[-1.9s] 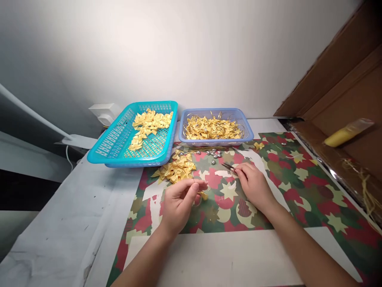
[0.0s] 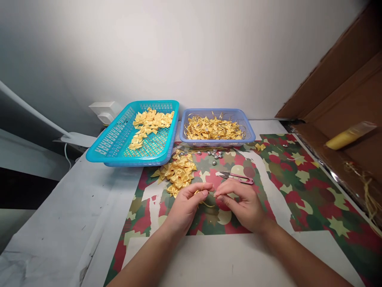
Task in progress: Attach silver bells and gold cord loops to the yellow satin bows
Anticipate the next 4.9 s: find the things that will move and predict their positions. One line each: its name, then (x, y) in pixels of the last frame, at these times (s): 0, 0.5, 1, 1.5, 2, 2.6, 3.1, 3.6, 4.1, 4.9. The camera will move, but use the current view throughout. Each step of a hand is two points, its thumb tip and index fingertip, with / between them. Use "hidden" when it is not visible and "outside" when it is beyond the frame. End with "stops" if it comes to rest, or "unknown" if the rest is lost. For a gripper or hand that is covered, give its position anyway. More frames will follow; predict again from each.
yellow satin bow with silver bell and gold cord: (206, 201) (209, 204) (215, 208) (216, 202) (216, 199) stops
left hand: (209, 192)/(211, 188) (210, 193)/(222, 196) (216, 202)/(222, 202) (216, 199)/(218, 201) (213, 197)/(214, 204) (209, 196)/(207, 209) (208, 199)/(206, 211) (209, 200)/(207, 212) (210, 199)/(208, 212) (210, 197)/(206, 209)
right hand: (219, 195)/(216, 201) (223, 195)/(217, 198) (220, 199)/(215, 200) (221, 194)/(217, 188) (219, 189)/(217, 195) (219, 191)/(219, 197) (221, 193)/(222, 198) (219, 194)/(221, 200) (219, 197)/(220, 201) (219, 194)/(219, 198)

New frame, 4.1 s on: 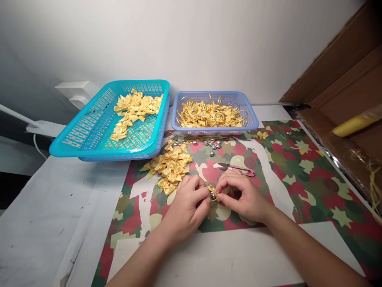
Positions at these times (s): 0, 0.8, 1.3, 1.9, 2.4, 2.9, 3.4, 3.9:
yellow satin bow with silver bell and gold cord: (213, 193) (214, 193) (214, 194) (213, 194) (214, 194) (221, 193) (222, 198) (221, 192)
left hand: (208, 195)/(206, 209) (207, 193)/(203, 207) (209, 195)/(205, 209) (211, 192)/(206, 209) (211, 189)/(215, 192) (219, 187)/(226, 185) (222, 191)/(224, 197) (214, 188)/(218, 190)
right hand: (218, 192)/(218, 197) (217, 189)/(217, 193) (218, 191)/(217, 195) (216, 193)/(214, 196) (217, 188)/(214, 191) (222, 184)/(217, 190) (223, 189)/(218, 197) (227, 177)/(223, 185)

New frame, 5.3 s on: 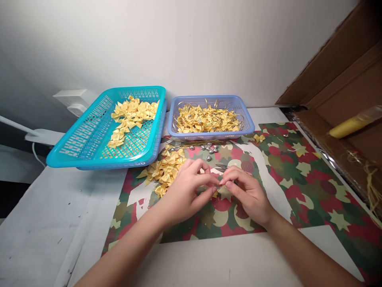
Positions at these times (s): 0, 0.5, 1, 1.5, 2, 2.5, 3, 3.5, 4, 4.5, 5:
left hand: (213, 187)/(220, 189) (216, 187)/(218, 192) (214, 186)/(220, 189) (214, 185)/(215, 191) (211, 183)/(214, 187) (217, 186)/(218, 192) (218, 186)/(219, 193) (211, 185)/(218, 187) (213, 191)/(214, 197) (202, 189)/(207, 196) (211, 187)/(212, 186)
right hand: (227, 181)/(221, 187) (227, 175)/(223, 183) (226, 176)/(223, 184) (225, 177)/(222, 187) (226, 174)/(223, 183) (225, 176)/(223, 186) (225, 177)/(223, 186) (225, 177)/(223, 185) (226, 174)/(224, 182) (228, 171)/(226, 180) (228, 171)/(226, 180)

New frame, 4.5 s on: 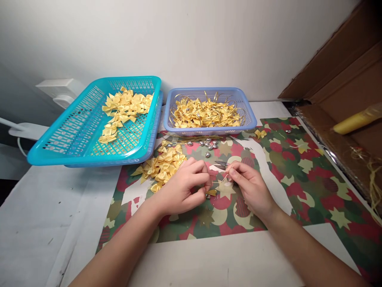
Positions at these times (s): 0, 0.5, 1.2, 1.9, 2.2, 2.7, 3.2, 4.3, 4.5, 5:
left hand: (200, 188)/(206, 195) (210, 185)/(211, 184) (204, 183)/(205, 190) (203, 197)/(204, 206) (201, 200)/(202, 209) (200, 203)/(200, 210) (199, 203)/(201, 198) (206, 196)/(206, 205) (207, 196)/(207, 205) (212, 197)/(212, 191)
right hand: (228, 169)/(226, 178) (228, 169)/(226, 178) (233, 167)/(230, 176) (236, 188)/(232, 198) (234, 178)/(227, 186) (234, 176)/(227, 180) (235, 179)/(229, 183) (246, 167)/(240, 172) (247, 164)/(244, 169) (241, 175)/(235, 179)

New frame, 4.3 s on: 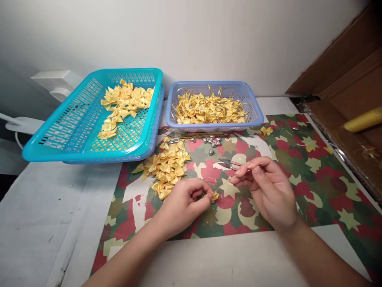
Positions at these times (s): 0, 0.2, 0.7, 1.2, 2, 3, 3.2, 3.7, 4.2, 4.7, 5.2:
yellow satin bow with silver bell and gold cord: (214, 197) (213, 198) (214, 195) (218, 193) (220, 206) (217, 202) (217, 201) (212, 186) (215, 188) (218, 199) (220, 201)
left hand: (210, 195)/(210, 204) (211, 194)/(211, 204) (216, 197)/(216, 189) (211, 178)/(208, 194) (223, 192)/(210, 202) (215, 182)/(214, 199) (212, 184)/(218, 186) (217, 190)/(218, 173) (215, 184)/(219, 185) (217, 196)/(223, 184) (220, 196)/(223, 187)
right hand: (254, 166)/(248, 171) (255, 163)/(252, 168) (249, 175)/(243, 179) (235, 185)/(228, 192) (243, 182)/(236, 188) (228, 185)/(222, 192) (227, 182)/(221, 189) (227, 183)/(222, 191) (238, 173)/(232, 176) (258, 157)/(253, 161) (256, 157)/(250, 160)

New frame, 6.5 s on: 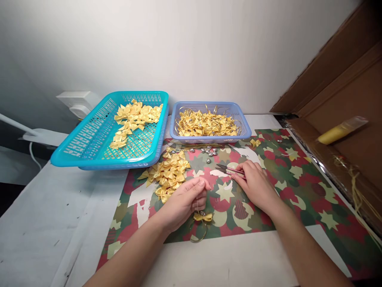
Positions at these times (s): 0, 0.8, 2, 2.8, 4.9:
yellow satin bow with silver bell and gold cord: (203, 217) (202, 189) (201, 190) (201, 187) (201, 187)
pink thread snips: (232, 171) (227, 186) (210, 179) (252, 172) (252, 172)
gold cord offcut: hidden hidden (180, 172) (207, 199) (372, 202)
left hand: (207, 180)/(207, 194) (195, 186)/(198, 201) (175, 163)/(184, 171) (206, 186)/(204, 195) unknown
right hand: (231, 173)/(236, 175) (222, 186)/(227, 191) (209, 178)/(212, 179) (214, 200)/(212, 206) outside

